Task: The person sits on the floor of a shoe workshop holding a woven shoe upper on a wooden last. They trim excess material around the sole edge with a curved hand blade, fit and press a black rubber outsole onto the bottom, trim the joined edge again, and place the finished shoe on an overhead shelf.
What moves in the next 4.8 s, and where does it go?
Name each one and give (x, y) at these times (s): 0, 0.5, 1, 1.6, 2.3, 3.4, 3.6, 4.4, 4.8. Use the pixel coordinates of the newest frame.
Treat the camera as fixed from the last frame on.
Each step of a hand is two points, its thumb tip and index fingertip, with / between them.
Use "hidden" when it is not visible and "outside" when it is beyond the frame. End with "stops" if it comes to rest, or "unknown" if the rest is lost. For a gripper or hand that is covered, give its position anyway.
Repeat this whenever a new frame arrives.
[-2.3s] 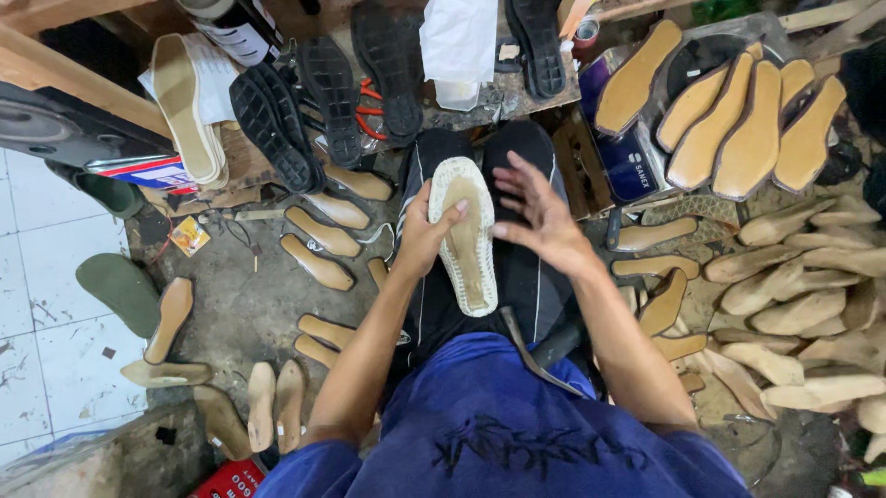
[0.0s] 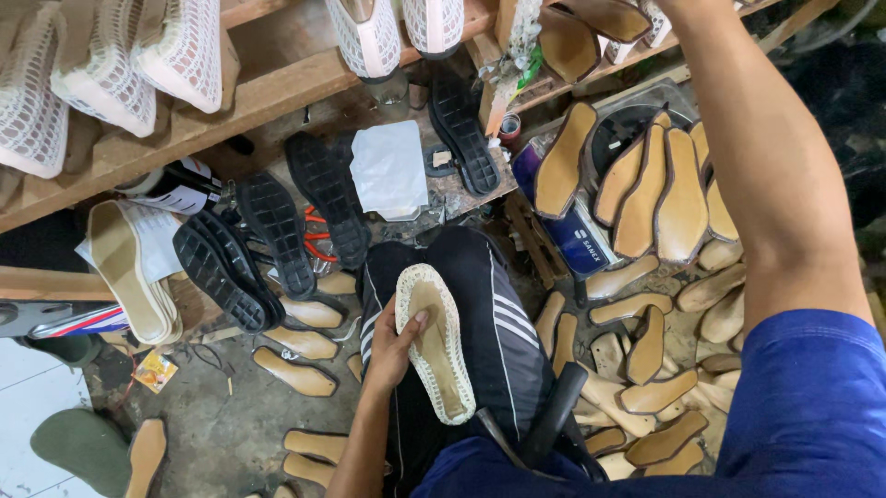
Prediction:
white woven shoe upper on wooden last: (435, 340) (435, 342) (437, 349) (433, 448) (433, 448) (424, 368) (350, 387) (243, 423) (239, 420)
black rubber outsole: hidden hidden hidden (454, 261) (472, 257) (546, 319) (517, 315) (372, 362) (366, 361)
left hand: (424, 314)/(422, 290) (424, 314)/(424, 294) (464, 314)/(428, 278) (457, 288)/(435, 222) (439, 251)/(414, 207) (424, 317)/(417, 301) (365, 329)/(347, 296) (331, 341)/(299, 293) (334, 335)/(308, 296)

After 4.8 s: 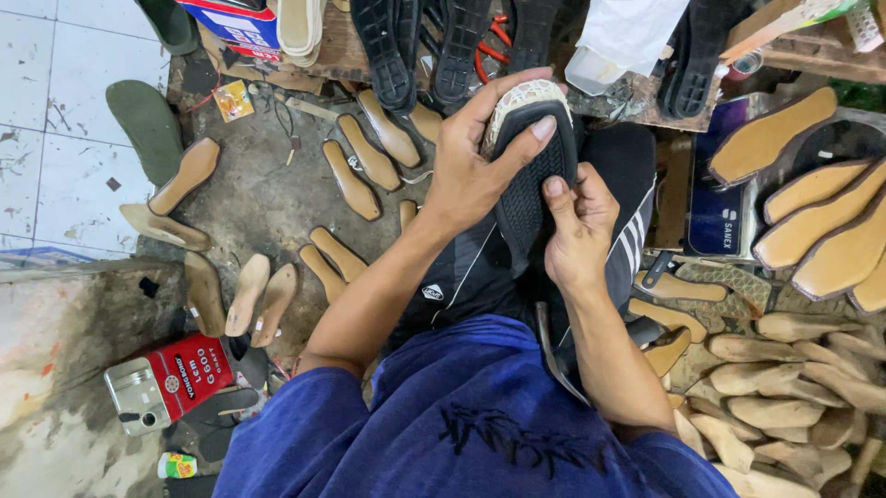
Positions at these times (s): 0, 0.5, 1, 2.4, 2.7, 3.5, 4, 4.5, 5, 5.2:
white woven shoe upper on wooden last: (518, 111) (523, 112) (522, 108) (472, 164) (468, 160) (527, 125) (584, 189) (593, 211) (587, 211) (585, 211)
black rubber outsole: (532, 180) (533, 183) (528, 181) (490, 133) (485, 135) (507, 165) (583, 227) (561, 286) (561, 275) (562, 274)
left hand: (547, 128)/(546, 73) (545, 129)/(547, 83) (535, 123)/(541, 81) (457, 41)/(471, 40) (453, 52)/(466, 42) (510, 158)/(478, 84) (520, 231)/(496, 200) (565, 278)/(564, 239) (559, 266)/(558, 229) (558, 264)/(555, 227)
right hand: (551, 182)/(550, 181) (550, 185)/(549, 187) (543, 180)/(542, 183) (509, 150)/(501, 175) (503, 156)/(516, 192) (525, 218)/(525, 205) (642, 248)/(714, 216) (579, 286)/(633, 242) (574, 278)/(608, 246) (572, 276)/(605, 244)

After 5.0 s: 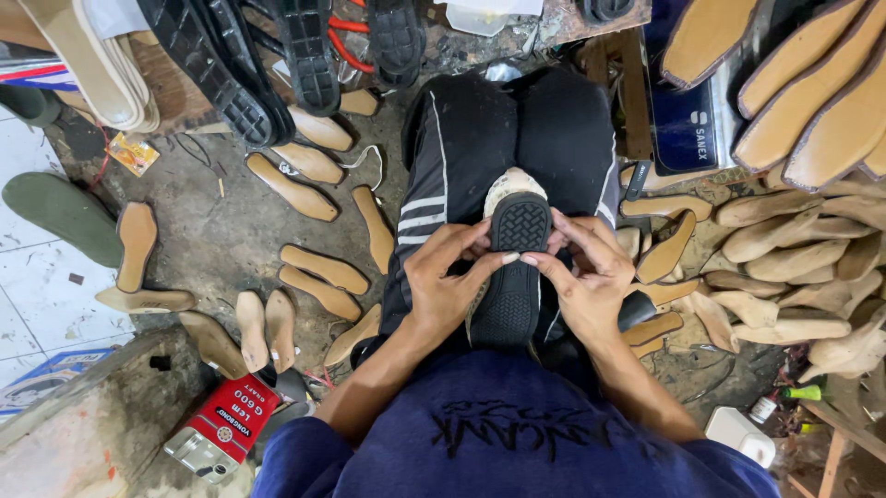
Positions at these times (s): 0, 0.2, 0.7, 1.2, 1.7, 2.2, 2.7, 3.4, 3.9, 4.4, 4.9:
white woven shoe upper on wooden last: (515, 187) (514, 186) (512, 182) (499, 246) (529, 242) (505, 239) (500, 233) (459, 209) (478, 182) (487, 176) (484, 169)
black rubber outsole: (511, 266) (510, 264) (507, 259) (504, 315) (540, 283) (524, 292) (525, 289) (460, 244) (478, 215) (488, 210) (496, 211)
left hand: (505, 256)/(489, 219) (504, 255)/(485, 218) (505, 244)/(466, 209) (524, 283)/(506, 196) (554, 302)/(538, 247) (532, 306)/(555, 255) (539, 299)/(547, 260) (478, 263)/(455, 229) (455, 218)/(433, 188) (474, 209)/(450, 179) (526, 215)/(527, 168)
right hand: (528, 258)/(553, 213) (526, 256)/(550, 211) (521, 251)/(582, 149) (527, 307)/(559, 198) (536, 275)/(609, 254) (535, 273)/(563, 267) (534, 273)/(573, 273) (495, 228)/(514, 218) (499, 218)/(510, 200) (497, 214)/(517, 199) (549, 210)/(564, 206)

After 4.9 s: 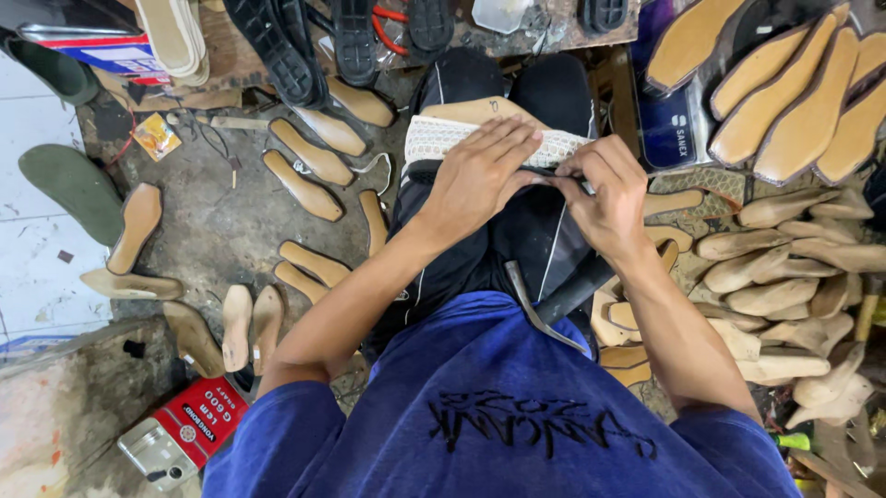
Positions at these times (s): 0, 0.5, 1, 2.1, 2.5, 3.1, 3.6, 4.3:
white woven shoe upper on wooden last: (498, 136) (498, 138) (501, 139) (522, 126) (506, 129) (520, 153) (507, 148) (482, 143)
black rubber outsole: (505, 176) (517, 177) (511, 174) (553, 151) (507, 160) (499, 213) (491, 199) (478, 180)
left hand: (531, 181)/(536, 136) (539, 182)/(546, 140) (564, 182)/(569, 142) (576, 167)/(588, 112) (498, 166)/(481, 108) (501, 224)/(504, 168) (473, 202)/(474, 161) (445, 192)/(446, 160)
right hand: (551, 179)/(566, 168) (570, 178)/(595, 162) (583, 183)/(606, 165) (572, 167)/(624, 98) (509, 174)/(542, 111) (510, 209)/(524, 199) (491, 200)/(511, 182) (498, 198)/(520, 138)

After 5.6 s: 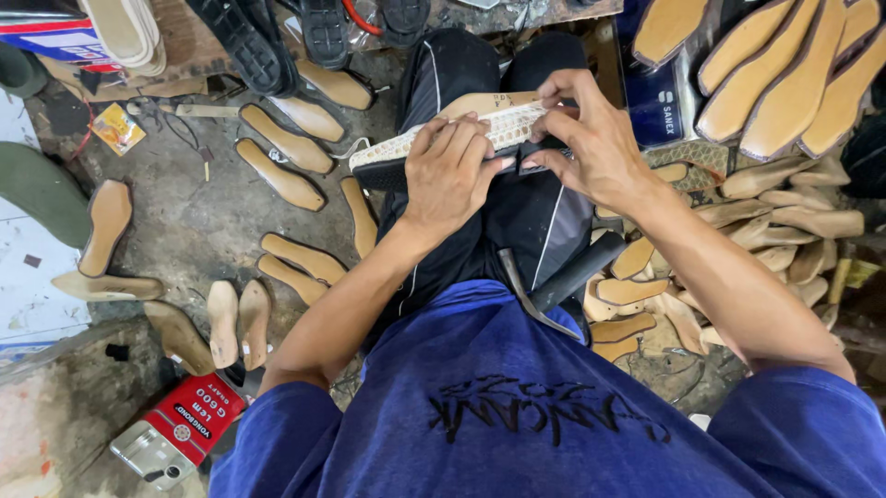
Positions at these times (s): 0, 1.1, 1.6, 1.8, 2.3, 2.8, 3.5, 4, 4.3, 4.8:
black rubber outsole: (485, 162) (475, 164) (483, 167) (480, 165) (481, 164) (481, 154) (466, 171) (460, 171) (454, 168) (453, 170)
left hand: (501, 166)/(485, 152) (470, 173)/(459, 162) (474, 177)/(466, 163) (471, 176)/(466, 164) (475, 174)/(469, 164) (479, 163)/(474, 146) (451, 182)/(445, 173) (451, 179)/(437, 135) (438, 177)/(431, 136) (405, 179)/(413, 136)
right hand: (529, 164)/(544, 133) (539, 153)/(545, 120) (512, 176)/(520, 146) (499, 172)/(518, 146) (500, 165)/(522, 148) (499, 153)/(519, 111) (472, 175)/(482, 163) (469, 179)/(477, 143) stops

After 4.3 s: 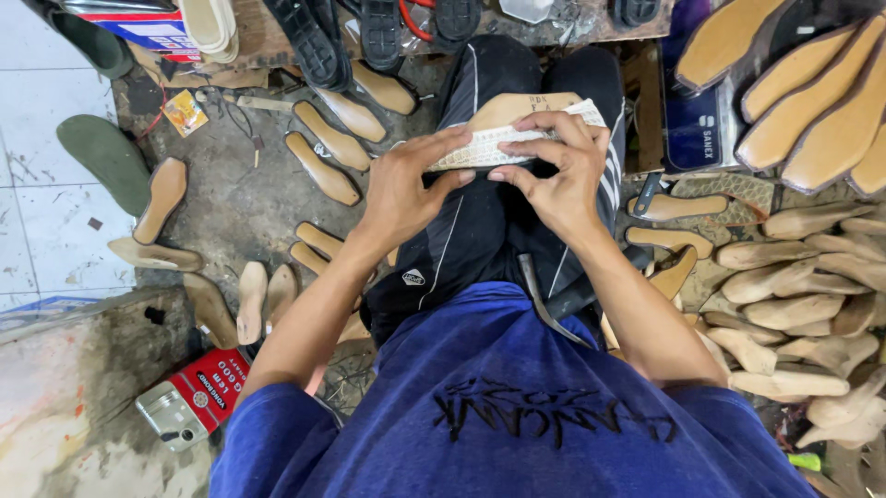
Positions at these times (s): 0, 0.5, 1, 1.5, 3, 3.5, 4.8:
white woven shoe upper on wooden last: (498, 138) (499, 139) (504, 132) (485, 134) (551, 123) (524, 139) outside
black rubber outsole: (487, 170) (485, 172) (499, 165) (471, 167) (544, 180) (523, 197) (598, 47)
left hand: (471, 177)/(468, 137) (439, 176)/(452, 136) (452, 168)/(457, 130) (580, 167)/(581, 110) (546, 171)/(570, 75) (531, 203)/(548, 84) (509, 56)/outside
right hand: (493, 179)/(508, 147) (495, 181)/(509, 149) (528, 182)/(549, 133) (589, 166)/(596, 141) (530, 177)/(584, 86) (513, 212)/(551, 109) outside

